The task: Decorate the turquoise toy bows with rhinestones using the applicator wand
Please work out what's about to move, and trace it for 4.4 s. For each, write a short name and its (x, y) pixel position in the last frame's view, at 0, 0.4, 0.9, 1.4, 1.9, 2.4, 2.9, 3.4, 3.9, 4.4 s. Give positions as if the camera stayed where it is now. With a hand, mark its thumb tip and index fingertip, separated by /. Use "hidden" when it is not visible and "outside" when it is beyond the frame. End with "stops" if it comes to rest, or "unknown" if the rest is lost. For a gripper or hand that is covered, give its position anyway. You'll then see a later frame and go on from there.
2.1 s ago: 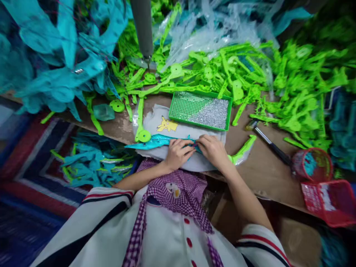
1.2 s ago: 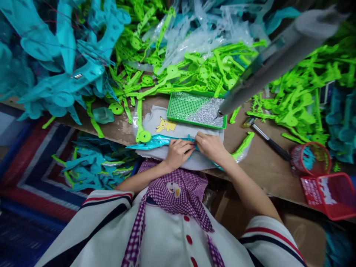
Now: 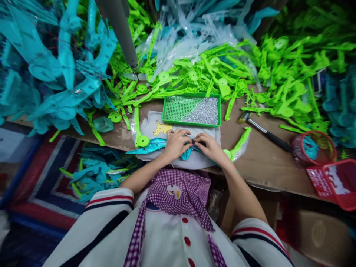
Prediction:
turquoise toy bow base half: (187, 153) (187, 153) (187, 153) (196, 147) (197, 147) (198, 145) (198, 146) (197, 146) (200, 147) (200, 148)
left hand: (193, 143)/(192, 145) (191, 144)/(191, 143) (193, 144)/(193, 145) (192, 143)/(191, 146) (195, 146)/(193, 147) (194, 143)/(190, 144) (193, 143)/(195, 141) (193, 144)/(194, 143) (191, 144)/(204, 147) (190, 144)/(203, 147)
right hand: (195, 143)/(193, 144) (193, 145)/(193, 143) (194, 144)/(193, 143) (202, 144)/(198, 140) (219, 138)/(216, 139) (214, 151)/(213, 148) (210, 148)/(209, 150) (211, 148)/(209, 150) (212, 148)/(208, 146) (213, 153)/(209, 148)

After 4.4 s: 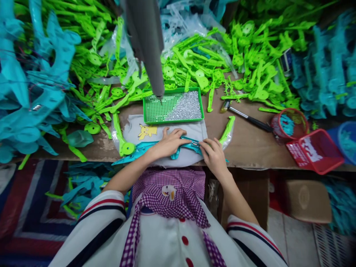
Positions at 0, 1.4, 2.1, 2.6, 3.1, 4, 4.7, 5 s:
turquoise toy bow base half: (188, 145) (188, 142) (189, 144) (162, 146) (169, 145) (197, 150) (196, 149) (197, 151)
turquoise toy bow cover half: hidden (338, 66) (346, 59) hidden hidden hidden (174, 141) (173, 142)
left hand: (177, 142)/(191, 143) (181, 141)/(189, 142) (178, 143)/(189, 142) (183, 147)/(190, 139) (187, 157)/(199, 146) (190, 160)/(193, 144) stops
right hand: (201, 147)/(197, 143) (311, 89)/(330, 90) (326, 97)/(329, 98) unknown

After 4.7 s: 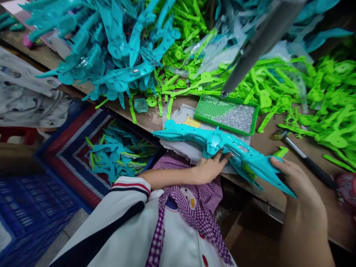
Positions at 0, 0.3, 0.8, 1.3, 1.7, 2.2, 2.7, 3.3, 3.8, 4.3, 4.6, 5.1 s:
left hand: (218, 166)/(230, 153) (221, 168)/(229, 154) (223, 171)/(229, 155) (222, 173)/(228, 156) (224, 175)/(228, 156) (223, 174)/(226, 159) (195, 142)/(200, 133) (161, 130)/(159, 126) (171, 134)/(169, 136) (166, 137)/(160, 131) (185, 131)/(186, 117) (195, 141)/(197, 134)
right hand: (268, 160)/(272, 168) (257, 159)/(256, 163) (258, 162)/(257, 155) (239, 166)/(237, 156) (239, 165)/(237, 157) (240, 164)/(238, 158) (239, 166)/(238, 159) (242, 165)/(243, 159) (241, 165)/(243, 159) (241, 165)/(242, 160) (240, 165)/(242, 160) (234, 161)/(236, 152)

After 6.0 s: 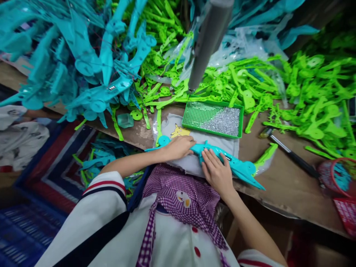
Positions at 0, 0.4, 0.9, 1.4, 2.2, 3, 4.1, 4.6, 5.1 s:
grey corded electric screwdriver: (210, 41) (210, 41) (236, 49) (222, 43) (222, 43) (222, 43) (222, 43) (237, 54) (234, 74)
right hand: (203, 163)/(199, 151) (223, 110)/(240, 80) (207, 71)/(210, 60) (323, 134)/(315, 139) outside (224, 154)/(224, 153) (224, 156)/(227, 152) (224, 58)/(224, 60) (220, 74)/(210, 82)

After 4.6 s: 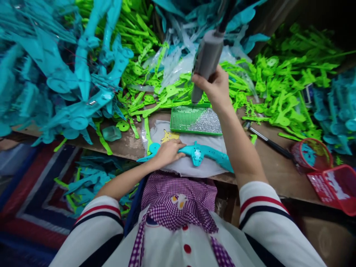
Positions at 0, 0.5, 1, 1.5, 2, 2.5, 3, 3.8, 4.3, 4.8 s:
grey corded electric screwdriver: (206, 63) (207, 79) (209, 75) (208, 75) (235, 66) (210, 70) (212, 71) (243, 109) (220, 113) (214, 128)
right hand: (196, 67)/(197, 68) (195, 80)/(189, 87) (197, 78)/(189, 83) (195, 80)/(187, 83) (224, 75)/(206, 81) (205, 71)/(196, 79) (208, 77)/(195, 82) (249, 118)/(216, 117) (224, 120)/(200, 124) (208, 139)/(195, 139)

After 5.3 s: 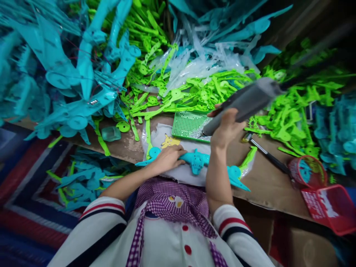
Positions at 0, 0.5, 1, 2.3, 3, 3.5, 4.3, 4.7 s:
turquoise toy bow cover half: (196, 161) (195, 159) (195, 158) (195, 161) (198, 162) (194, 162) (204, 167) (205, 165)
grey corded electric screwdriver: (245, 104) (222, 88) (221, 88) (252, 172) (281, 139) (261, 126) (192, 63) (192, 63)
left hand: (183, 160)/(187, 153) (184, 160)/(187, 152) (184, 160)/(187, 153) (184, 159)/(187, 152) (185, 162)/(190, 148) (147, 139)/(143, 140) (151, 148)/(154, 144) (167, 156)/(169, 149)
right hand: (233, 108)/(216, 107) (210, 85)/(199, 89) (214, 88)/(201, 89) (243, 187)/(212, 162) (277, 152)/(255, 140) (248, 136)/(233, 130) (174, 165)/(168, 154) (173, 166)/(170, 151)

